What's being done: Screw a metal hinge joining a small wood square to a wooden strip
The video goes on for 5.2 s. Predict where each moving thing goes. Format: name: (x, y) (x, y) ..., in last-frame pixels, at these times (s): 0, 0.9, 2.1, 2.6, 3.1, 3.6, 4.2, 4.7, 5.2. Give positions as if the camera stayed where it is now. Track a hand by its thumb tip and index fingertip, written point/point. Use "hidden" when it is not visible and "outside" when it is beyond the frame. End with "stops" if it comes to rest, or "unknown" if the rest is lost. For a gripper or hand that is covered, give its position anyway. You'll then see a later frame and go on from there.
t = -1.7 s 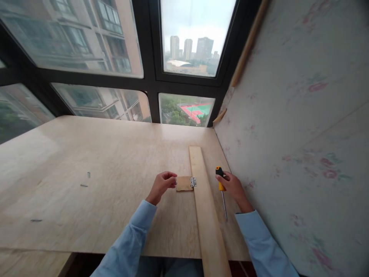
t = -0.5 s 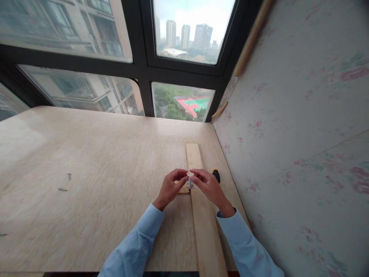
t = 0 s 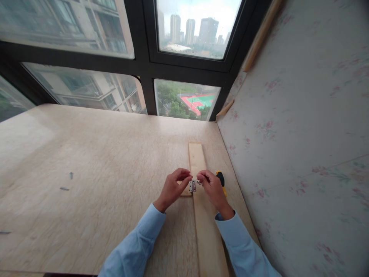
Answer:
long wooden strip: (204, 208) (204, 208) (204, 213) (205, 211) (205, 211) (204, 210) (205, 211) (206, 217) (206, 218)
small silver screw: (198, 181) hidden hidden hidden hidden (209, 178) (209, 175) (204, 182) (199, 190)
left hand: (192, 178)/(190, 175) (189, 207)/(188, 203) (196, 204)/(194, 205) (195, 200)/(196, 200) unknown
right hand: (198, 175)/(197, 178) (210, 191)/(205, 191) (211, 192)/(205, 187) (213, 193)/(208, 186) (219, 189)/(216, 182) (213, 178)/(210, 172) (209, 177)/(208, 175) (196, 194)/(192, 195) (194, 206)/(190, 206)

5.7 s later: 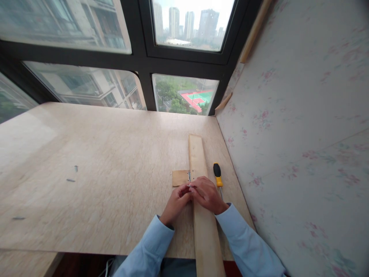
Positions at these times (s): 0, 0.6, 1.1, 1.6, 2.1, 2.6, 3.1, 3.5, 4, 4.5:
small metal hinge: (189, 176) (189, 176) (189, 176) (190, 177) (190, 175) (182, 169) (191, 170) (192, 170) (192, 172) (194, 173)
small silver screw: (190, 187) (185, 192) (190, 190) (193, 189) (191, 189) (191, 189) (187, 191) (185, 191) (180, 194) (180, 194)
left hand: (194, 195)/(197, 188) (192, 198)/(190, 180) (189, 189)/(190, 179) (191, 182)/(191, 173) (191, 181)/(190, 168) (189, 169)/(186, 166) (197, 173)/(192, 167) (196, 172)/(194, 166) (196, 173)/(192, 167) (199, 175)/(192, 167)
right hand: (192, 189)/(189, 188) (190, 193)/(183, 193) (194, 190)/(190, 193) (196, 189)/(193, 192) (195, 190)/(193, 192) (194, 190)/(192, 193) (191, 190)/(189, 193) (189, 191)/(187, 194) (184, 193)/(183, 194) (184, 193)/(183, 196)

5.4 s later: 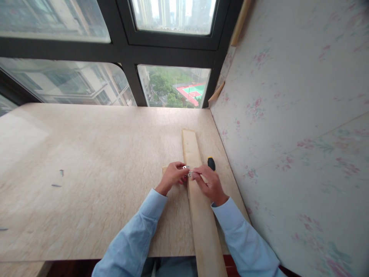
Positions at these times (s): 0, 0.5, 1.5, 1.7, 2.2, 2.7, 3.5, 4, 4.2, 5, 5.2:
yellow and black screwdriver: (212, 165) (212, 165) (212, 165) (212, 165) (212, 165) (212, 165) (215, 178) (212, 177) (216, 166) (212, 151) (205, 153)
small metal hinge: (189, 171) (188, 170) (187, 170) (187, 170) (187, 170) (188, 170) (187, 171) (183, 174) (183, 175) (183, 178) (183, 178)
small silver screw: (191, 172) (197, 166) (188, 168) (187, 168) (188, 167) (187, 167) (187, 168) (184, 172) stops
left hand: (190, 171)/(188, 168) (191, 173)/(189, 169) (190, 174)/(189, 169) (190, 174)/(189, 169) (191, 172)/(189, 169) (190, 173)/(190, 169) (190, 174)/(187, 169) (186, 179)/(185, 173) stops
right hand: (194, 175)/(190, 174) (198, 167)/(199, 166) (191, 168)/(187, 167) (191, 168)/(187, 168) (191, 169)/(186, 165) (191, 168)/(186, 164) (211, 172)/(215, 166) (211, 169)/(212, 169) (220, 162)/(218, 159) (215, 156)/(215, 145) (208, 159)/(206, 151)

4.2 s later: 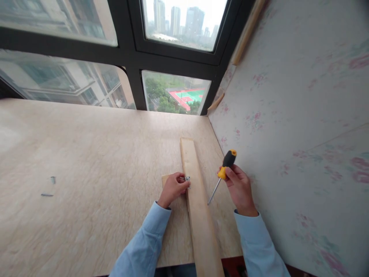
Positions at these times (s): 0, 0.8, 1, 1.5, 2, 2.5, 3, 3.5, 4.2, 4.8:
yellow and black screwdriver: (223, 172) (224, 158) (219, 160) (211, 162) (210, 163) (211, 162) (210, 162) (211, 162) (207, 166) (206, 164)
right hand: (226, 168)/(222, 165) (224, 162)/(224, 153) (218, 166)/(216, 158) (209, 167)/(207, 160) (209, 167)/(207, 161) (210, 166)/(207, 160) (206, 168)/(210, 163) (203, 168)/(203, 160) (200, 173)/(196, 161) (203, 173)/(198, 151)

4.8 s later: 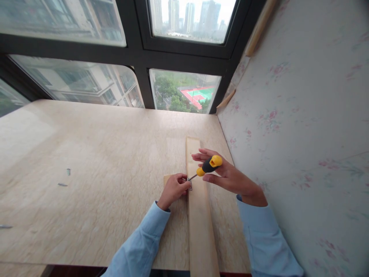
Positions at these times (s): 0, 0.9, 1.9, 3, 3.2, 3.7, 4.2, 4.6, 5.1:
right hand: (203, 177)/(199, 153) (197, 179)/(198, 152) (198, 178)/(201, 154) (202, 179)/(204, 148) (203, 175)/(205, 159) (208, 171)/(209, 146) (212, 173)/(207, 147) (205, 167)/(210, 142) (203, 167)/(209, 144)

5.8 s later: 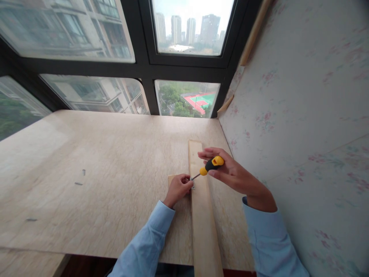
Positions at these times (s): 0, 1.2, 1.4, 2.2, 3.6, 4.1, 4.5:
yellow and black screwdriver: (208, 168) (207, 165) (203, 166) (205, 167) (210, 165) (218, 160) (195, 173)
right hand: (207, 171)/(205, 152) (200, 166)/(208, 156) (203, 169)/(206, 143) (206, 173)/(201, 155) (205, 169)/(211, 157) (208, 163)/(210, 161) (194, 176)/(193, 174)

